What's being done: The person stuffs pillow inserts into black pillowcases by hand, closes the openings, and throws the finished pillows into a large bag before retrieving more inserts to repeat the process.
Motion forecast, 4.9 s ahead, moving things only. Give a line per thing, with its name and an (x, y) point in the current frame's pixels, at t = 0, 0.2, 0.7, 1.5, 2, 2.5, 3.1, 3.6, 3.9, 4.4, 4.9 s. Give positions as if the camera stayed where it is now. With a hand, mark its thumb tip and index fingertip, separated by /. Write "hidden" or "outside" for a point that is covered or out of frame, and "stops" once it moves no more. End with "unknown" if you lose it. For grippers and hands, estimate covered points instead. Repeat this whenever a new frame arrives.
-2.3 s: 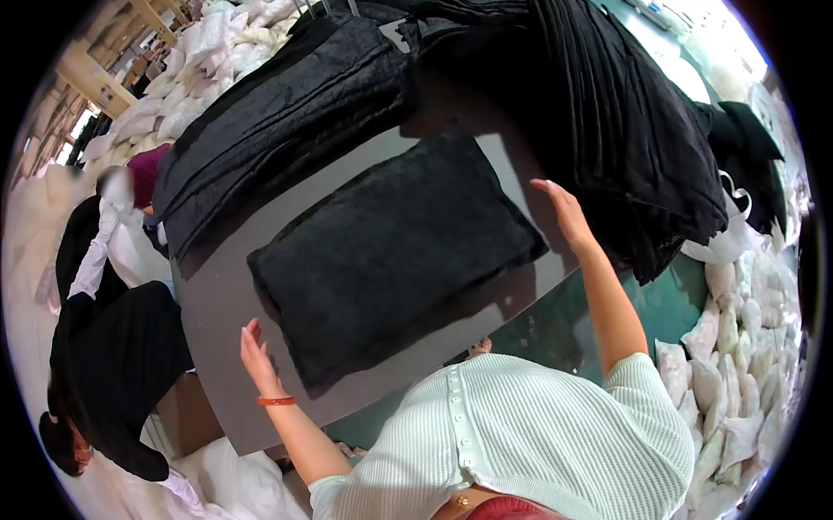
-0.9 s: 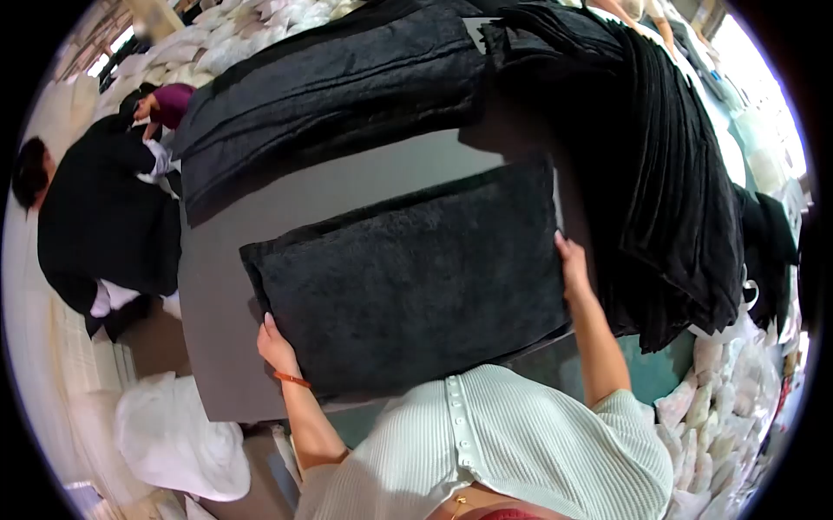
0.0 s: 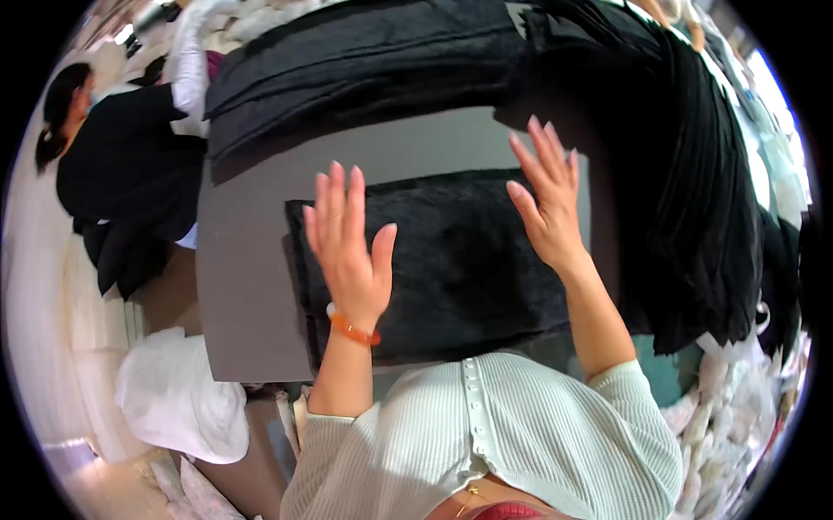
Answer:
stuffed black pillow: (436, 264) (448, 253) (467, 263) (578, 355) (645, 480) (639, 503) (759, 447) hidden (802, 291) (795, 290) hidden
left hand: (394, 221)/(358, 172) (456, 272)/(451, 237) (344, 290)/(314, 274) (450, 335)/(418, 279) (669, 456)/(692, 433) (667, 410)/(669, 401) (721, 343)/(720, 336) (718, 335)/(713, 331) (723, 354)/(717, 352) (689, 385)/(684, 386) (646, 466)/(643, 463)
right hand: (508, 187)/(514, 140) (468, 274)/(472, 235) (557, 287)/(578, 262) (595, 424)/(600, 397) outside/(566, 514) (635, 511)/(632, 513) unknown

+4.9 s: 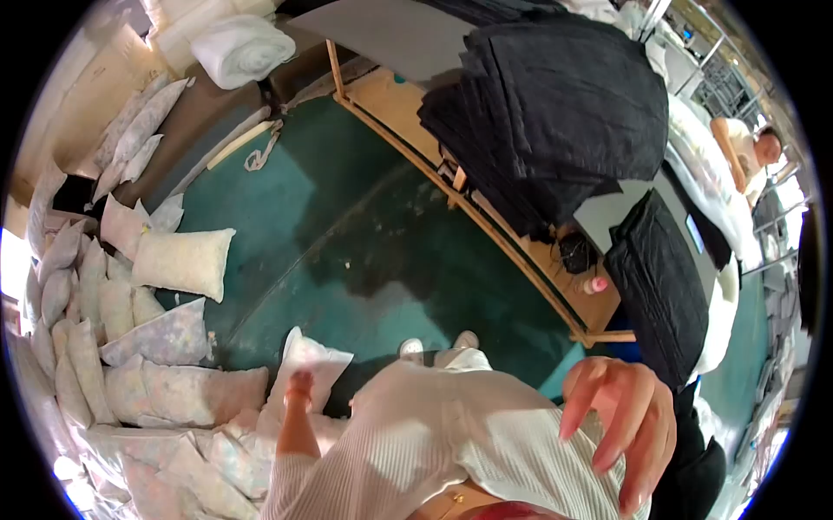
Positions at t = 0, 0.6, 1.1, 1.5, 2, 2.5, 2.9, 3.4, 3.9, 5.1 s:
white pillow insert with pastel filling: hidden hidden outside outside outside outside (96, 357) outside (390, 26) (415, 33)
left hand: (306, 391)/(309, 380) (350, 376)/(345, 373) (332, 344)/(328, 342) (338, 382)/(340, 385) (219, 511)/(227, 506) (189, 519)/outside (109, 360)/(111, 362) (232, 31)/(237, 31) (328, 16)/(329, 17) (368, 199)/(370, 200)
right hand: (651, 484)/(622, 489) (524, 77)/(515, 69) (279, 133)/(274, 137) (274, 226)/(274, 228) (182, 270)/(185, 270) (266, 222)/(268, 224) (278, 240)/(283, 244) (369, 87)/(370, 92) (420, 40)/(427, 50) (246, 274)/(248, 272)

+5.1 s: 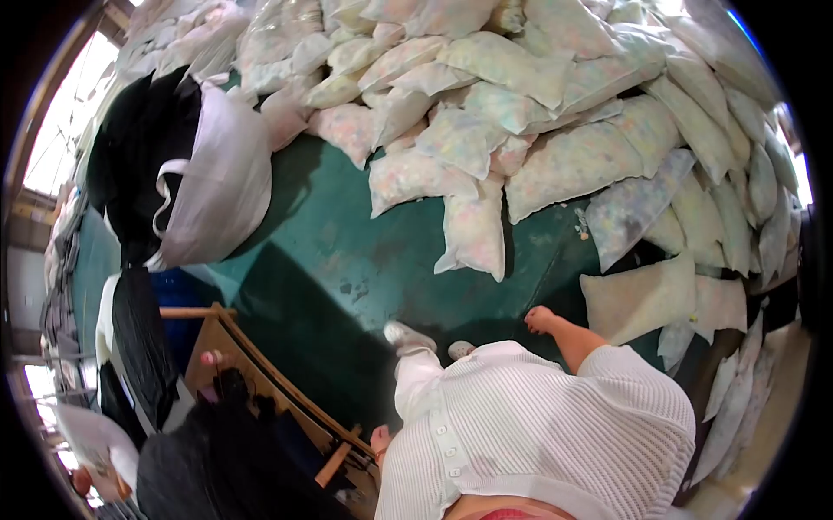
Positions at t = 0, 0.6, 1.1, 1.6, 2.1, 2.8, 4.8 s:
white pillow insert with pastel filling: (98, 448) (98, 448) (98, 448) (98, 448) (98, 448) (98, 448) outside
white pillow insert with pastel filling: hidden outside outside outside (319, 270) outside outside
left hand: (387, 427)/(387, 426) (278, 251)/(282, 253) (352, 312)/(349, 320) (384, 267)/(391, 273) (493, 333)/(497, 335) (618, 494)/(626, 494) unknown
right hand: (523, 321)/(523, 324) (453, 147)/(449, 150) (457, 7)/outside (439, 19)/(440, 18) (353, 224)/(359, 223) outside/(574, 519) outside

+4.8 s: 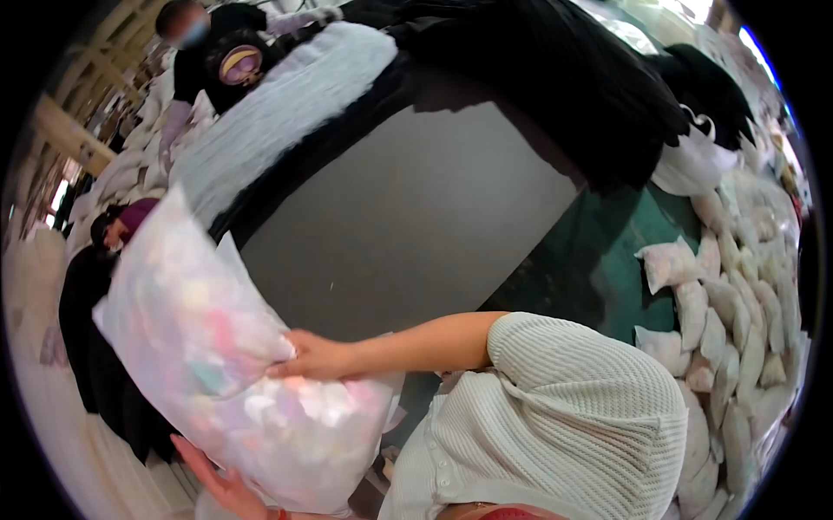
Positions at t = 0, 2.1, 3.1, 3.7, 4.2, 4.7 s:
white pillow insert with pastel filling: (234, 370) (266, 338) (270, 367) stops
small stack of black pillowcases: hidden (661, 17) (465, 9) (454, 213) (447, 203) (449, 204)
left hand: (234, 455)/(188, 434) (377, 302)/(350, 288) (376, 89)/(377, 84) (373, 247)/(371, 251) (362, 274)/(356, 280) (453, 259)/(434, 272)

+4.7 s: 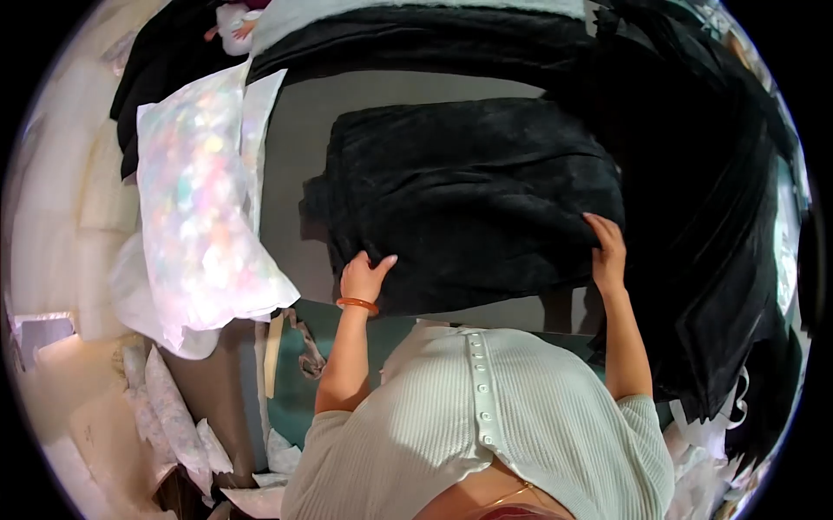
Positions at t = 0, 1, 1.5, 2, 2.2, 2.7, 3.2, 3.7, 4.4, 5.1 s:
white pillow insert with pastel filling: (202, 208) (202, 208) (202, 208) (202, 208) (202, 208) (216, 205) (226, 135) (449, 195) (405, 221) (411, 217)
small stack of black pillowcases: (469, 205) (459, 221) (456, 216) stops
left hand: (386, 259)/(365, 252) (327, 228)/(307, 210) (378, 213)/(364, 189) (390, 206)/(383, 184) (358, 221)/(346, 199) (160, 212)/(143, 223) (132, 202)/(134, 200) (353, 168)/(355, 132) (299, 283)/(263, 272) (272, 248)/(249, 233)
right hand: (596, 246)/(586, 217) (593, 263)/(612, 247) (539, 185)/(548, 164) (537, 211)/(542, 194) (526, 230)/(529, 204) (493, 260)/(498, 244) (474, 262)/(483, 244) (599, 296)/(604, 274) (574, 184)/(602, 145) (602, 224)/(622, 216)

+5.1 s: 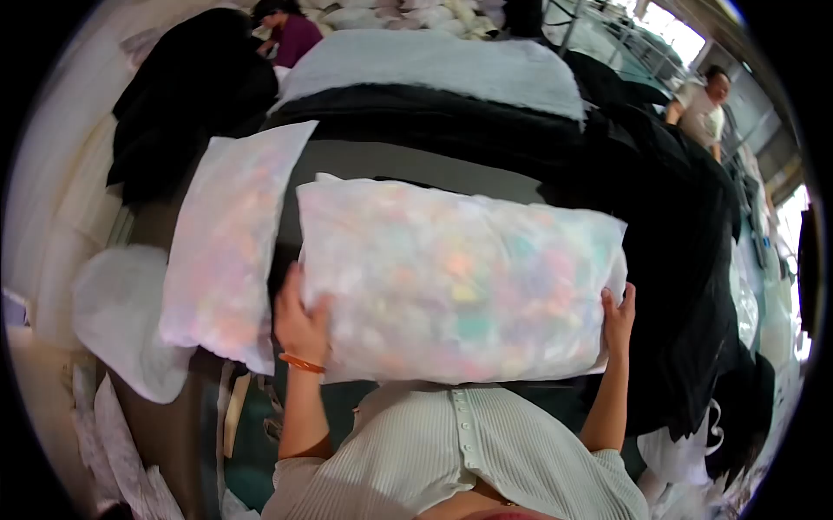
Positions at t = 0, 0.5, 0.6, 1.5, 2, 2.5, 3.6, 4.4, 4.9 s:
white pillow insert with pastel filling: (458, 283) (473, 272) (474, 268) (505, 271) (520, 271) (518, 284) (518, 299) (538, 349) (537, 333)
small stack of black pillowcases: (521, 393) (521, 393) (521, 393) (521, 393) (521, 393) (521, 393) (521, 393) (521, 393) (421, 279)
left hand: (327, 297)/(297, 277) (419, 244)/(407, 207) (422, 232)/(408, 194) (469, 306)/(479, 272) (481, 298)/(486, 262) (482, 230)/(485, 194) (502, 295)/(517, 257) (462, 259)/(466, 253) (465, 261)/(472, 253)
right hand: (602, 289)/(614, 283) (565, 286)/(595, 263) (565, 273)/(594, 252) (494, 317)/(498, 269) (499, 310)/(497, 274) (548, 272)/(556, 233) (552, 275)/(560, 270) (598, 366)/(612, 342) (586, 358)/(595, 339)

